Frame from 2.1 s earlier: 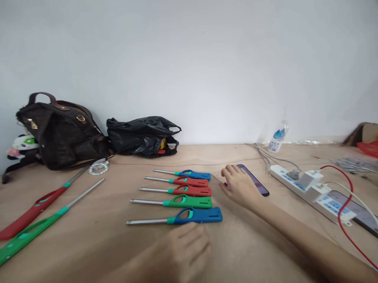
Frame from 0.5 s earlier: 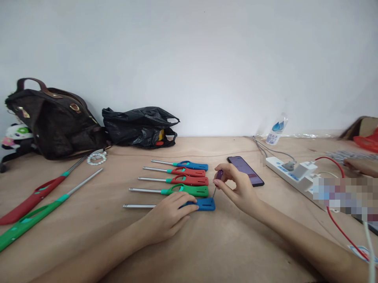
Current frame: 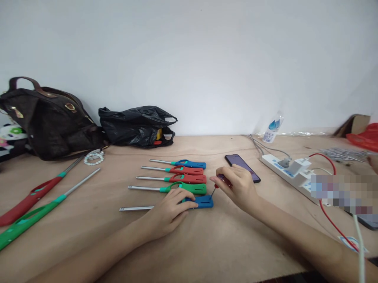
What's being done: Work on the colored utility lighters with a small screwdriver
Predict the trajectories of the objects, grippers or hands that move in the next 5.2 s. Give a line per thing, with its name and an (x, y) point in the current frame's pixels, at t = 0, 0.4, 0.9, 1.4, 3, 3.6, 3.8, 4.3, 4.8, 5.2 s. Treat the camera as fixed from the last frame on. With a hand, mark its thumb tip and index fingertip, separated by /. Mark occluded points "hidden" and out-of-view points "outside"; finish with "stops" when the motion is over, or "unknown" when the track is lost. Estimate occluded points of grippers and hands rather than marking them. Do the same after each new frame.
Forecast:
left hand: (187, 210)/(200, 209) (187, 210)/(199, 209) (187, 210)/(200, 208) (187, 209)/(199, 208) (182, 207)/(195, 202) (183, 207)/(196, 207) (184, 208)/(199, 208) (192, 205)/(197, 209) stops
right hand: (213, 177)/(217, 181) (208, 175)/(207, 177) (209, 174)/(212, 176) (210, 175)/(210, 177) (207, 178)/(208, 178) (203, 175)/(210, 176) (207, 174)/(205, 176) (208, 175)/(208, 167) (213, 171)/(213, 169) (215, 169)/(213, 171)

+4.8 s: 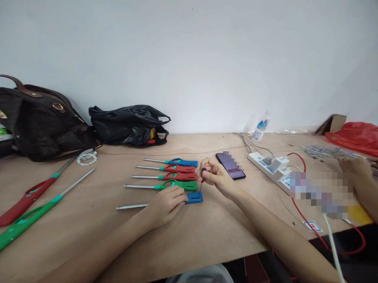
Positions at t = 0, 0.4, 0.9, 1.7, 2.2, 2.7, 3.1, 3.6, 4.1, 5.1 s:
small screwdriver with red and purple handle: (203, 178) (202, 178) (203, 177) (204, 179) (203, 180) (203, 179) (203, 180) (203, 178) (205, 177) (204, 186)
right hand: (202, 172)/(203, 170) (203, 169)/(202, 171) (207, 167)/(202, 171) (205, 171)/(206, 165) (205, 170)/(203, 171) (204, 171)/(203, 170) (205, 171)/(205, 169) (207, 167)/(201, 170) (207, 170)/(205, 167) (197, 191)/(201, 189)

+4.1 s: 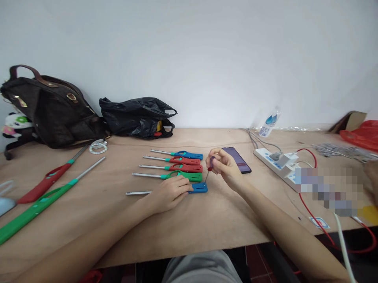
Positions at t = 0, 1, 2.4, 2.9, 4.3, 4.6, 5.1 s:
small screwdriver with red and purple handle: (210, 167) (209, 177) (218, 158) (210, 164) (204, 161) stops
left hand: (188, 192)/(193, 194) (187, 191)/(193, 193) (189, 193)/(197, 185) stops
right hand: (212, 160)/(210, 157) (201, 182)/(205, 180) (214, 158)/(213, 162) (209, 160)/(208, 163) (206, 154)/(203, 158) (209, 151)/(206, 154) (207, 154)/(205, 155)

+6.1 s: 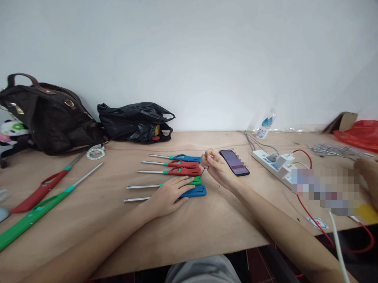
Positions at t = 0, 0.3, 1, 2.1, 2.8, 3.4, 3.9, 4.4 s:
right hand: (208, 155)/(209, 159) (210, 154)/(203, 162) (208, 155)/(204, 163) (206, 160)/(205, 162) (206, 160)/(204, 164) (205, 161)/(205, 163) (206, 157)/(203, 164) (196, 177)/(199, 178)

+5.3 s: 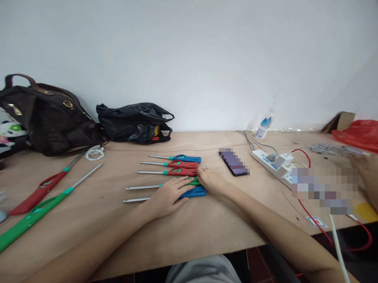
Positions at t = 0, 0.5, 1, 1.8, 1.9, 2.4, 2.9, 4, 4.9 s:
small screwdriver with red and purple handle: hidden hidden hidden (223, 169) (223, 169) (219, 170) (217, 168) (219, 167) (211, 173)
right hand: (198, 176)/(199, 175) (199, 175)/(199, 175) (198, 176)/(199, 176) (198, 176)/(199, 173) (197, 176)/(199, 175) (199, 176)/(199, 177) (199, 178)/(198, 176) (202, 175)/(200, 175) (209, 173)/(207, 174)

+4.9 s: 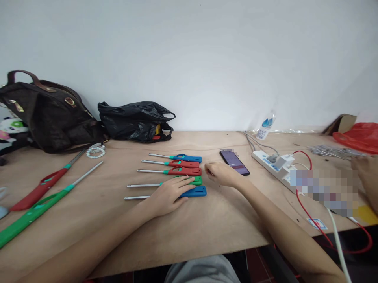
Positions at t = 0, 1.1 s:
right hand: (210, 174)/(208, 174) (208, 161)/(208, 165)

